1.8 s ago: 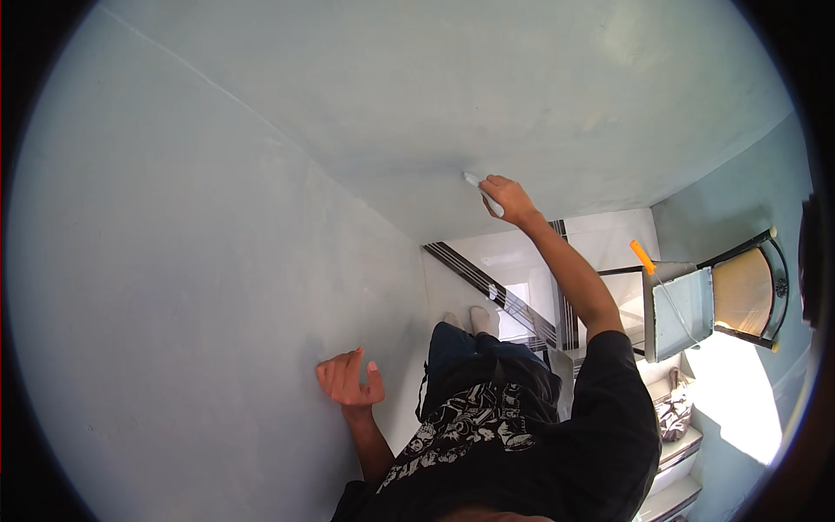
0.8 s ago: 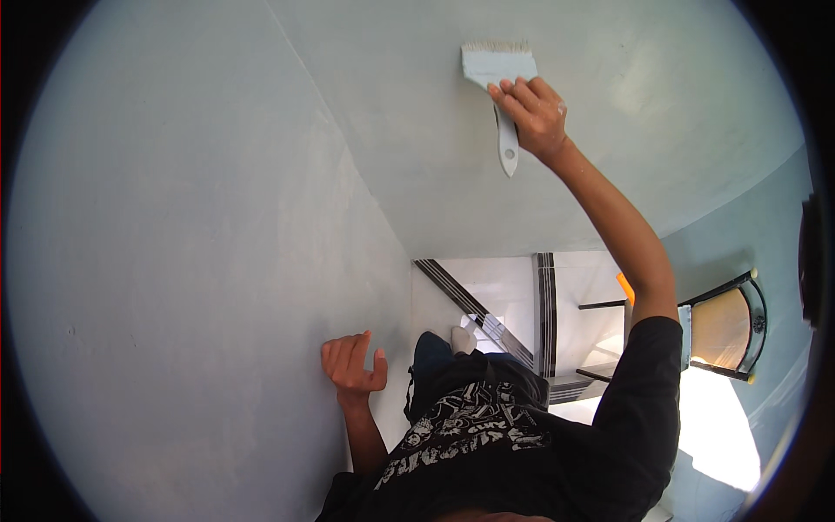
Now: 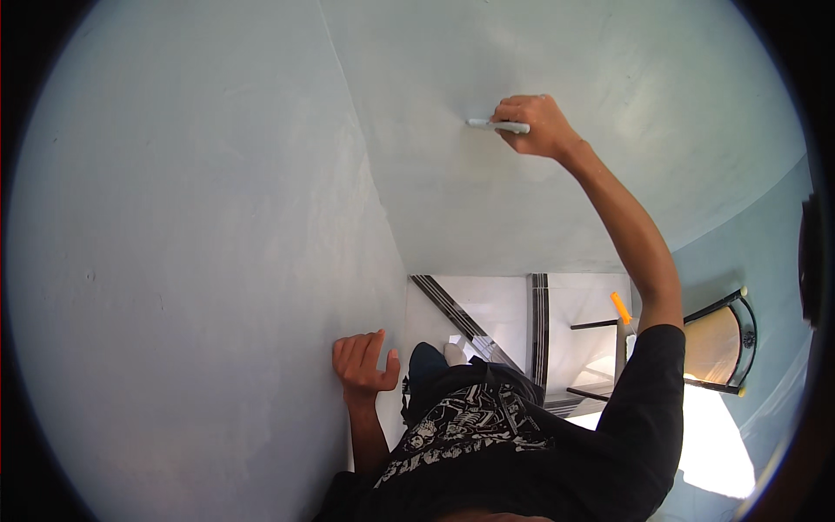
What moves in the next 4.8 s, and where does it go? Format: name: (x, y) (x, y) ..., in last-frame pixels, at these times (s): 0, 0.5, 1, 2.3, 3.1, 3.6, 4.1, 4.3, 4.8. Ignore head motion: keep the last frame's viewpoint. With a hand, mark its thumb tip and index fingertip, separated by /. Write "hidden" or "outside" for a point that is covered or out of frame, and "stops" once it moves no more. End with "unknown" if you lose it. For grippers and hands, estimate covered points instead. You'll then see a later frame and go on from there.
pale blue paintbrush: (493, 125) outside (476, 195) (425, 95) (432, 169) (485, 25) (421, 162) (425, 196) (410, 184)
right hand: (508, 125)/(499, 125) outside (475, 200)/(474, 197) (414, 94)/(417, 89) (439, 176)/(438, 174) outside/(419, 7) (415, 160)/(422, 165) (422, 197)/(426, 199) (423, 186)/(412, 183)

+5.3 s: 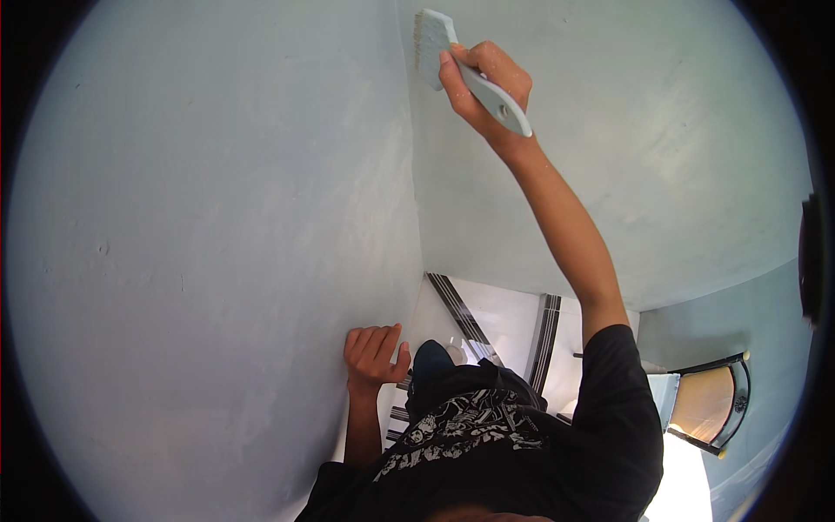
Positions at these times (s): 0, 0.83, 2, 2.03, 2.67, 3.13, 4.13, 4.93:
pale blue paintbrush: (459, 68) (433, 218) (441, 220) (441, 217) (462, 90) (446, 192) (467, 206) (524, 85)
right hand: (443, 61)/(456, 66) (433, 225)/(434, 223) (440, 221)/(440, 220) (441, 220)/(441, 219) (452, 88)/(458, 92) (444, 196)/(446, 194) (469, 214)/(458, 199) (510, 72)/(492, 52)

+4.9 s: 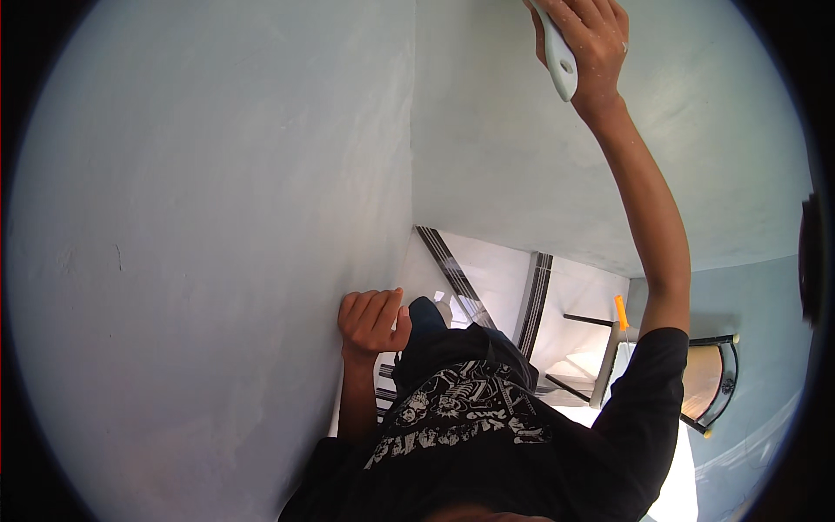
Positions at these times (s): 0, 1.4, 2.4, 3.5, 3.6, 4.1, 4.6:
pale blue paintbrush: (552, 34) (646, 88) (601, 182) (601, 199) (614, 183) (652, 158) (572, 204)
left hand: (398, 306)/(396, 291) (387, 301)/(386, 287) (377, 297)/(380, 287) stops
right hand: (534, 18)/outside (642, 56)/(650, 49) (598, 190)/(593, 175) (601, 203)/(600, 192) (613, 191)/(610, 179) (648, 163)/(653, 152) (572, 208)/(575, 201)

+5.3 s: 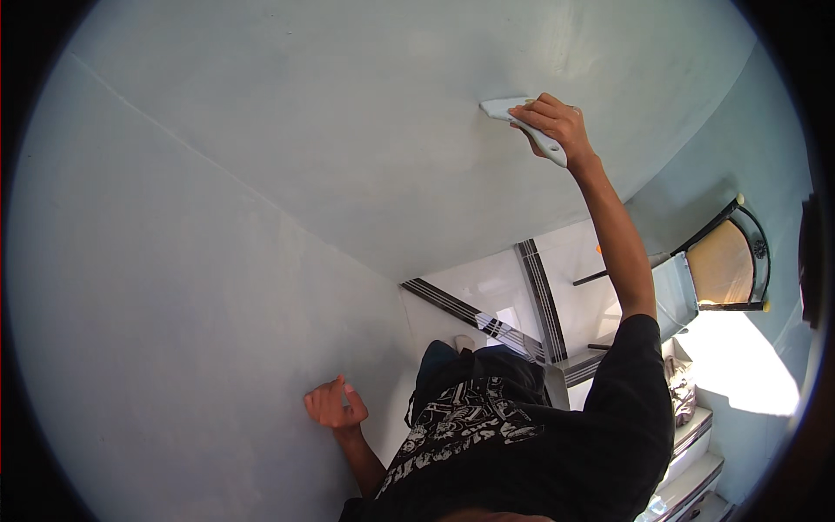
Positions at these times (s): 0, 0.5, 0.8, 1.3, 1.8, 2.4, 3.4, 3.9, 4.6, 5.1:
pale blue paintbrush: (519, 121) (505, 169) (494, 206) (514, 100) (501, 141) (489, 180) outside (458, 199) outside (380, 28)
right hand: (517, 122)/(512, 113) (504, 173)/(504, 167) (493, 205)/(495, 203) (513, 106)/(507, 95) unknown

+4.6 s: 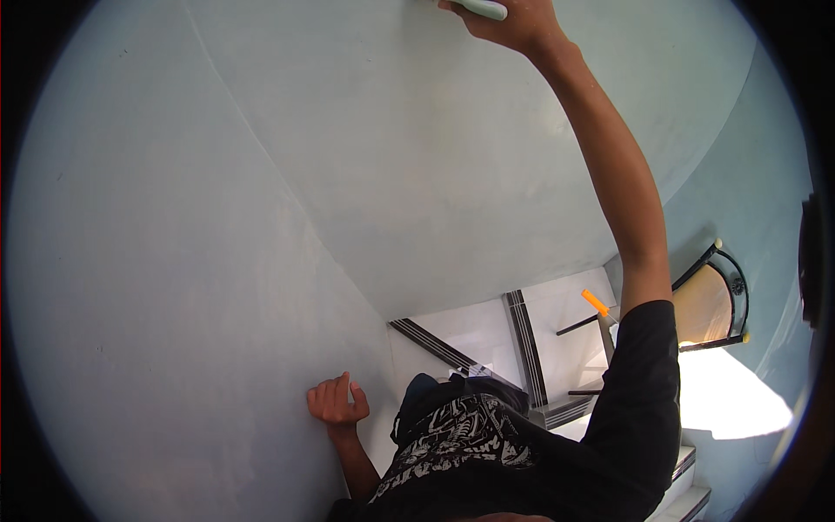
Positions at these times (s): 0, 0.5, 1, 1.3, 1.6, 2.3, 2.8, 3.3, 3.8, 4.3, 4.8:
pale blue paintbrush: (470, 4) (440, 77) (439, 220) (412, 127) (405, 138) (389, 159) (392, 135) (395, 108) (422, 254) (423, 253) (472, 177)
right hand: (454, 2)/outside (432, 77)/(432, 66) (440, 222)/(439, 219) (417, 126)/(414, 124) outside (392, 162)/(388, 159) outside (392, 113)/(382, 98) (421, 256)/(412, 249) (426, 256)/(420, 247) (459, 180)/(461, 168)

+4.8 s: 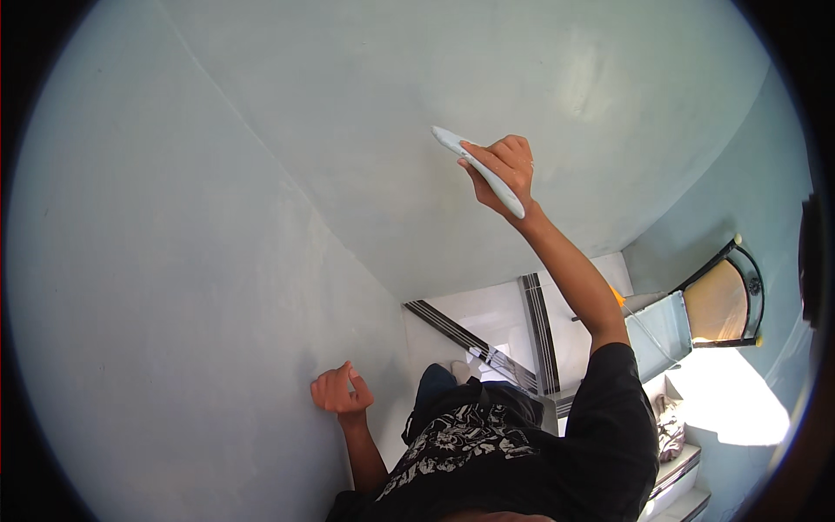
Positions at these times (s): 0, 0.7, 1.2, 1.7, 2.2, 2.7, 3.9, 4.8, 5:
pale blue paintbrush: (475, 162) (566, 378) (553, 390) (566, 414) (643, 386) (676, 342) (675, 346) (674, 368) (681, 353)
left hand: (349, 370)/(348, 364) (407, 312)/(406, 312) (412, 302)/(408, 302) (415, 305)/(411, 306) (429, 286)/(418, 282) (447, 232)/(423, 231) (450, 231)/(423, 231) (429, 272)/(410, 273) (419, 285)/(397, 288)
right hand: (462, 164)/(462, 153) (572, 374)/(568, 377) (563, 395)/(557, 396) (573, 418)/(566, 416) (644, 389)/(645, 388) (671, 348)/(679, 340) (672, 349)/(677, 344) (679, 373)/(675, 373) (685, 357)/(682, 358)

